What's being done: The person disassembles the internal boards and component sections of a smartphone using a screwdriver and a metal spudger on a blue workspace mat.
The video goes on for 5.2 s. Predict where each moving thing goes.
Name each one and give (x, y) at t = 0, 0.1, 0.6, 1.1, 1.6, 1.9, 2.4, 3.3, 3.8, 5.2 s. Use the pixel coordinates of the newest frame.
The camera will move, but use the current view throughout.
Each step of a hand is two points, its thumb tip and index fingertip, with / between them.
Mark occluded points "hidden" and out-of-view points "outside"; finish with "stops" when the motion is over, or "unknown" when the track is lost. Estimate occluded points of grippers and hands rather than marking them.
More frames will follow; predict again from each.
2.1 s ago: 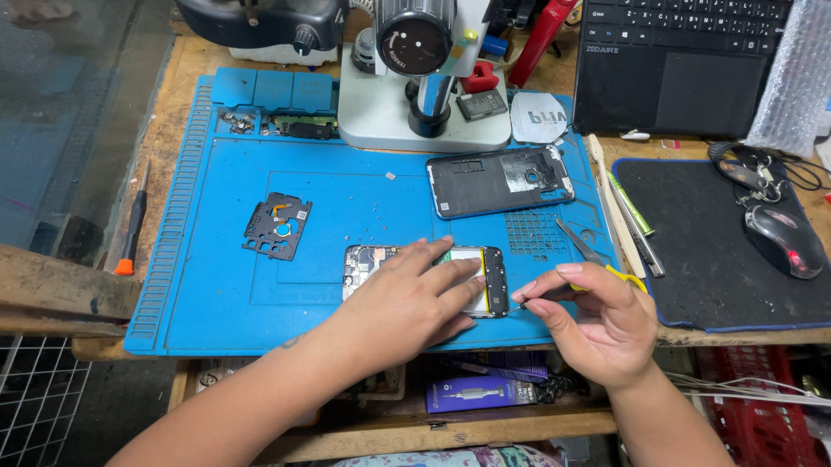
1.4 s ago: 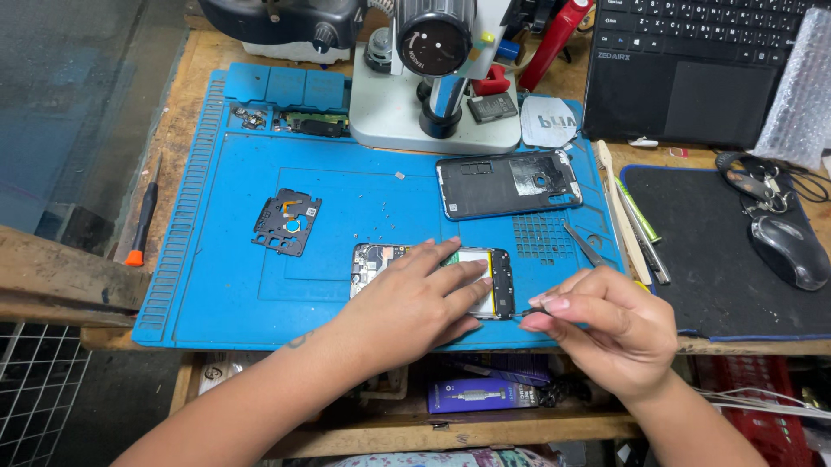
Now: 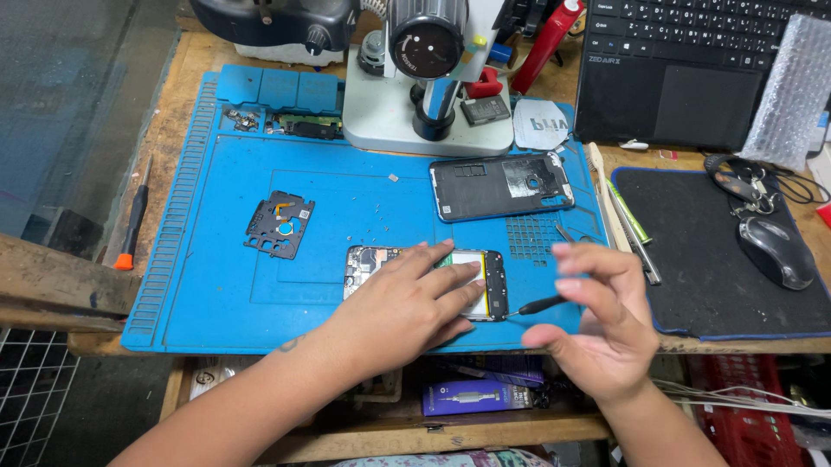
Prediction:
small black screwdriver with yellow cap: (545, 304) (545, 312) (541, 312) (545, 307) (542, 313) (542, 304) (562, 262) hidden hidden (554, 258)
curved metal tweezers: (635, 244) (635, 244) (635, 244) (635, 244) (635, 244) (635, 244) (635, 244) (635, 244) (635, 244) (638, 222)
left hand: (467, 326)/(478, 284) (468, 325)/(479, 283) (468, 326)/(479, 284) (467, 326)/(478, 284) (467, 325)/(478, 283) (468, 326)/(479, 284) (468, 327)/(477, 285) (465, 329)/(460, 263) stops
right hand: (545, 315)/(558, 291) (535, 312)/(559, 293) (547, 315)/(558, 298) (541, 336)/(560, 299) (536, 325)/(559, 300) (537, 332)/(557, 300) (551, 279)/(546, 218) (499, 284)/(495, 269) (502, 277)/(493, 267) (644, 257)/(658, 235)

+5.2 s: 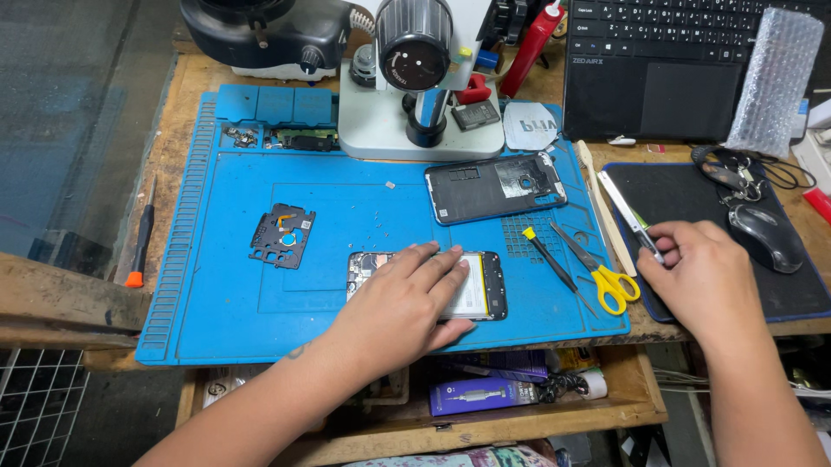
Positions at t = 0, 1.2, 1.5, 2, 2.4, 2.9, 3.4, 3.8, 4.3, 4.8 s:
curved metal tweezers: (631, 217) (597, 220) (675, 219) (635, 239) (587, 249) (603, 264) (596, 252) (588, 242) (599, 251) (598, 266)
right hand: (640, 251)/(652, 229) (608, 238)/(626, 246) (675, 214)/(686, 204) (579, 247)/(584, 236) (543, 260)/(553, 242) (565, 271)/(571, 253) (566, 264)/(573, 246) (563, 255)/(568, 237) (566, 270)/(563, 256) (560, 282)/(554, 274)

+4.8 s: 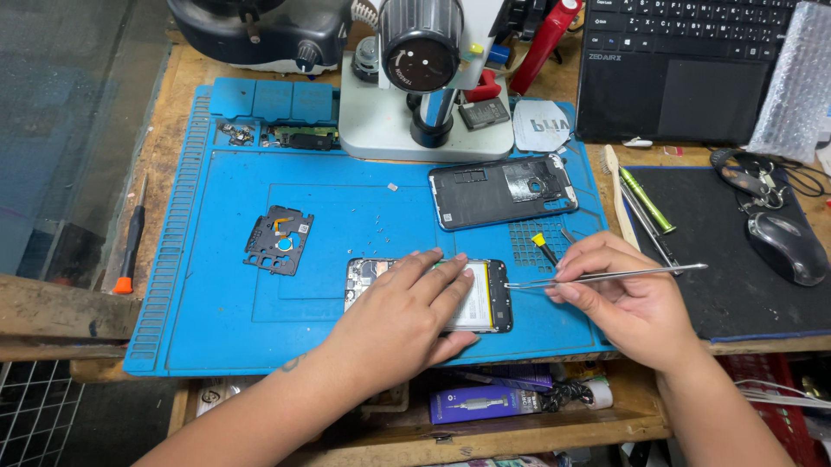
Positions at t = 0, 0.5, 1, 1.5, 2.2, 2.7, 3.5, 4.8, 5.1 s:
curved metal tweezers: (608, 275) (608, 269) (575, 240) (475, 215) (636, 272) (617, 300) (618, 297) (618, 289) (616, 284)
right hand: (568, 291)/(561, 282) (572, 279)/(563, 275) (529, 252)/(522, 247) (459, 212)/(453, 224) (610, 277)/(612, 272) (598, 305)/(603, 297) (597, 301)/(602, 296) (576, 295)/(578, 288) (576, 289)/(577, 285)

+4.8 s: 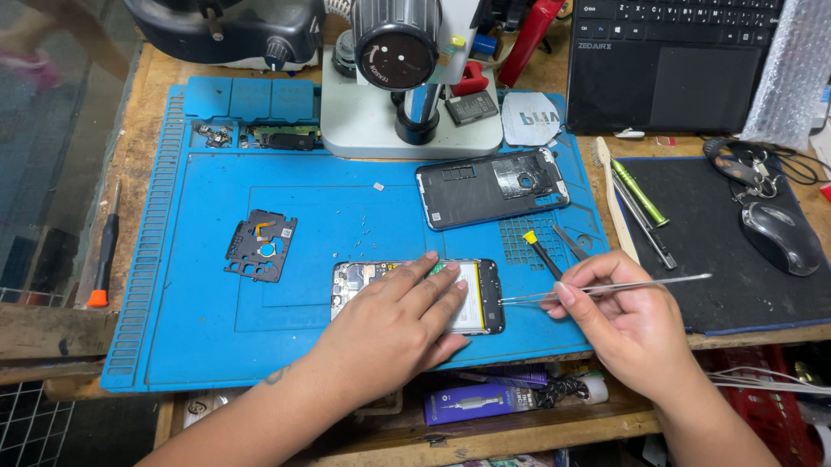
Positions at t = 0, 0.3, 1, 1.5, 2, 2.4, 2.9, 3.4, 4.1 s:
curved metal tweezers: (608, 288) (606, 282) (609, 312) (609, 320) (589, 283) (541, 279) (593, 296) (591, 296) (585, 279)
right hand: (566, 295)/(568, 287) (566, 289)/(567, 285) (563, 312)/(567, 301) (570, 320)/(566, 312) (539, 285)/(538, 276) (496, 289)/(499, 283) (552, 301)/(550, 295) (547, 300)/(543, 295) (544, 292)/(542, 289)

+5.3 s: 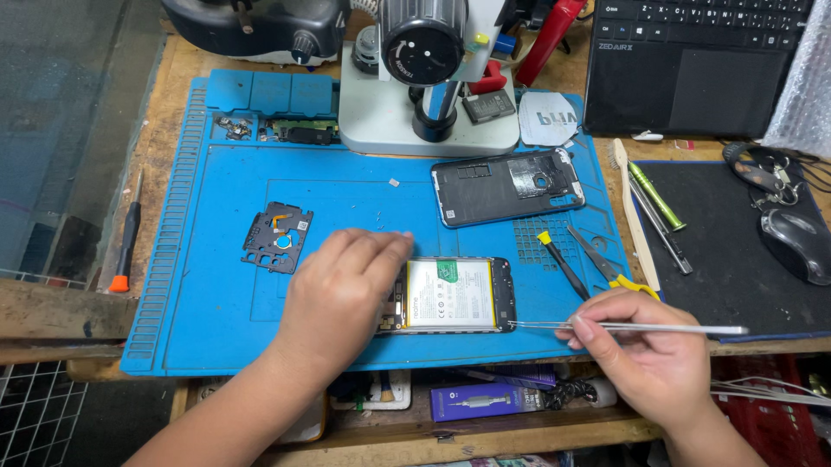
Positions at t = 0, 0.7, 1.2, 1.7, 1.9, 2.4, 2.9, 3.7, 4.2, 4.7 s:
curved metal tweezers: (630, 327) (627, 328) (627, 355) (609, 311) (573, 303) (620, 349) (613, 370) (621, 341) (589, 349) (624, 281)
left hand: (389, 272)/(405, 238) (398, 276)/(417, 234) (407, 279)/(424, 242) (448, 338)/(470, 309) (444, 345)/(468, 319) (383, 272)/(399, 239) (439, 320)/(422, 257) (446, 334)/(431, 268) (446, 363)/(470, 342) (385, 270)/(403, 229)
right hand: (584, 326)/(581, 322) (587, 330)/(581, 324) (581, 346)/(584, 338) (570, 315)/(565, 315) (532, 314)/(528, 310) (569, 338)/(572, 331) (560, 351)/(571, 339) (577, 336)/(574, 331) (544, 352)/(538, 349) (577, 280)/(572, 274)

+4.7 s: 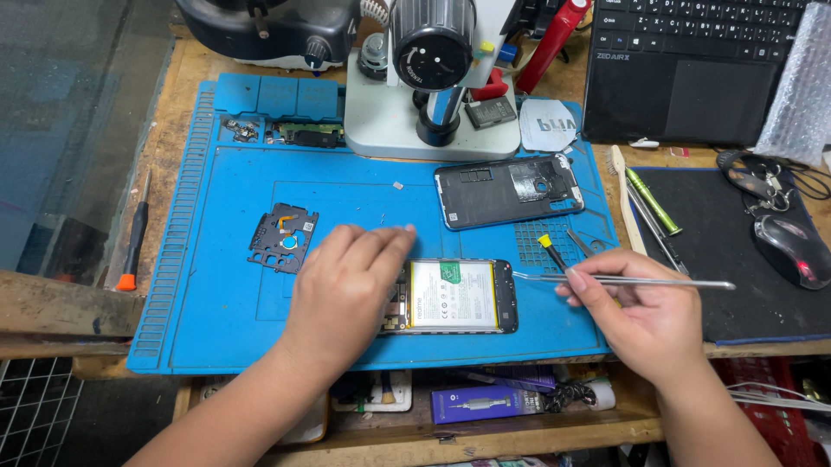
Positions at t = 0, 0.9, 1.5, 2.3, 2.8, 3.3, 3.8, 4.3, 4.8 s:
curved metal tweezers: (623, 282) (599, 230) (594, 221) (572, 208) (634, 303) (619, 342) (616, 343) (627, 300) (624, 310)
left hand: (388, 268)/(407, 228) (429, 279)/(420, 261) (429, 281)/(421, 263) (427, 280)/(423, 260) (457, 335)/(453, 247) (457, 336)/(475, 266) stops
right hand: (577, 281)/(572, 274) (555, 246)/(555, 250) (550, 243)/(551, 248) (552, 212)/(551, 227) (581, 286)/(592, 270) (571, 314)/(583, 298) (570, 313)/(581, 299) (585, 289)/(588, 276) (578, 297)/(583, 285)

